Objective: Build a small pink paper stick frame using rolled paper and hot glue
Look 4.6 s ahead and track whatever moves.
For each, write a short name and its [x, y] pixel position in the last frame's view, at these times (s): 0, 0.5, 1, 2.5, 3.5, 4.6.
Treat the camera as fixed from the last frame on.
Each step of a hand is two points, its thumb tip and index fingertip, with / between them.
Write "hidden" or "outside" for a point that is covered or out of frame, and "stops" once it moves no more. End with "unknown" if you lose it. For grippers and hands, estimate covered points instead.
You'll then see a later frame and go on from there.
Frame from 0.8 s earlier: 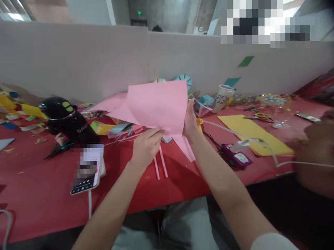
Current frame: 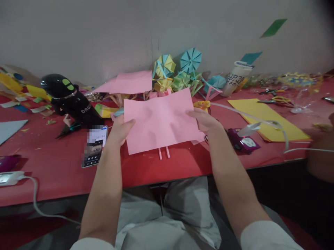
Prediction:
large pink paper sheet: [161, 122] [157, 126] [156, 128] [165, 142] [166, 140] [166, 139]
left hand: [138, 119]/[136, 113] [141, 106]/[154, 112] [154, 121]/[152, 114] [148, 120]/[146, 116] stops
right hand: [184, 109]/[182, 111] [160, 122]/[159, 105] [162, 118]/[156, 109] [165, 126]/[165, 121] [166, 123]/[166, 120] [165, 122]/[166, 118]

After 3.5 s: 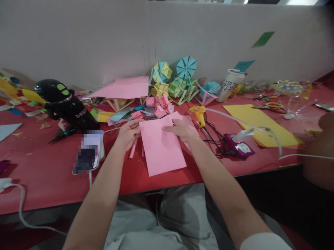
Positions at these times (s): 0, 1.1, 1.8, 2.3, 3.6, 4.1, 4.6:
large pink paper sheet: [162, 145] [161, 144] [149, 130] [156, 131] [153, 121] [156, 119] [154, 113]
left hand: [144, 127]/[143, 121] [144, 126]/[143, 120] [142, 114]/[145, 119] [151, 121]/[149, 122] [121, 116]/[122, 117] unknown
right hand: [161, 129]/[162, 125] [161, 127]/[162, 124] [165, 117]/[150, 122] [170, 116]/[154, 117] [181, 115]/[183, 115] [181, 115]/[182, 113] [177, 118]/[177, 110]

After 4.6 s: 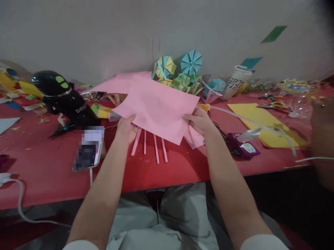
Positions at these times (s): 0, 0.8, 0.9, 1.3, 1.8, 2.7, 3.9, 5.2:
large pink paper sheet: [158, 109] [150, 130] [154, 138] [169, 157] [170, 164] [171, 165] [169, 166] [163, 164]
left hand: [136, 111]/[133, 105] [137, 113]/[133, 110] [147, 116]/[144, 113] [165, 129]/[162, 123] [157, 124]/[152, 123] [156, 123]/[152, 123] [156, 124]/[151, 122] [152, 121]/[149, 118]
right hand: [181, 115]/[181, 107] [188, 128]/[171, 114] [179, 117]/[168, 112] [162, 124]/[163, 122] [160, 128]/[163, 124] [161, 124]/[165, 118] [162, 120]/[165, 120] [167, 116]/[169, 121]

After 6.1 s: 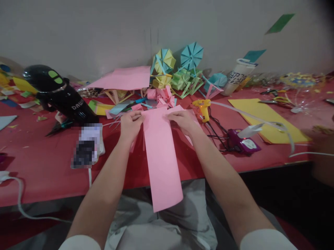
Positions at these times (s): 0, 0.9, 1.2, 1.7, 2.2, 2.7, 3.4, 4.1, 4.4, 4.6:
large pink paper sheet: [162, 158] [164, 146] [163, 143] [161, 138] [161, 135] [159, 131] [153, 122] [149, 120] [148, 119] [147, 117]
left hand: [147, 116]/[145, 114] [142, 113]/[141, 111] [140, 112]/[138, 110] [137, 110]/[135, 108] [134, 108]/[132, 106] [131, 107]/[129, 105] [124, 103]/[122, 103] [118, 103]/[115, 105] [116, 104]/[114, 108] [115, 104]/[112, 108]
right hand: [163, 116]/[167, 120] [161, 121]/[169, 125] [161, 122]/[166, 124] [163, 126]/[166, 125] [164, 124]/[165, 124] [166, 125]/[165, 124] [169, 125]/[168, 125] [174, 130]/[169, 129] [174, 129]/[172, 128] [173, 128]/[173, 129]

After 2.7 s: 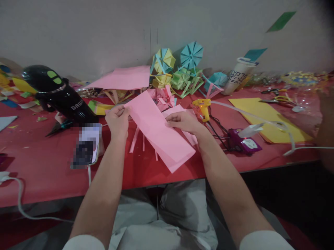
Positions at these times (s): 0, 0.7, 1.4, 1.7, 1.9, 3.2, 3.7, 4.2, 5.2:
large pink paper sheet: [159, 131] [152, 122] [148, 120] [147, 119] [146, 117] [155, 121] [159, 127] [157, 134] [151, 129]
left hand: [130, 107]/[128, 105] [123, 103]/[121, 103] [117, 103]/[115, 105] [116, 104]/[114, 108] [115, 104]/[111, 108] [122, 117]/[122, 110] [144, 120]/[145, 122] [145, 123]/[148, 126] [138, 121]/[143, 123]
right hand: [166, 125]/[165, 124] [169, 125]/[168, 125] [173, 130]/[168, 129] [173, 128]/[171, 128] [173, 128]/[173, 129] [182, 110]/[182, 111] [180, 114]/[181, 115] [171, 123]/[166, 121] [183, 110]/[180, 112]

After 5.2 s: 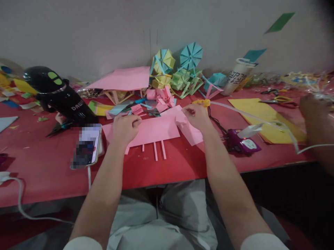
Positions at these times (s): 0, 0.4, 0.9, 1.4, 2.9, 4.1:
large pink paper sheet: [151, 130] [155, 130] [156, 131] [157, 123] [166, 135] [151, 139]
left hand: [138, 122]/[142, 124] [141, 122]/[145, 124] [145, 123]/[147, 124] [133, 119]/[134, 119] [138, 113]/[126, 99] [133, 122]/[136, 125]
right hand: [183, 111]/[180, 113] [163, 120]/[159, 121] [166, 119]/[161, 121] [181, 110]/[177, 111] [163, 119]/[172, 124] [164, 129]/[166, 132]

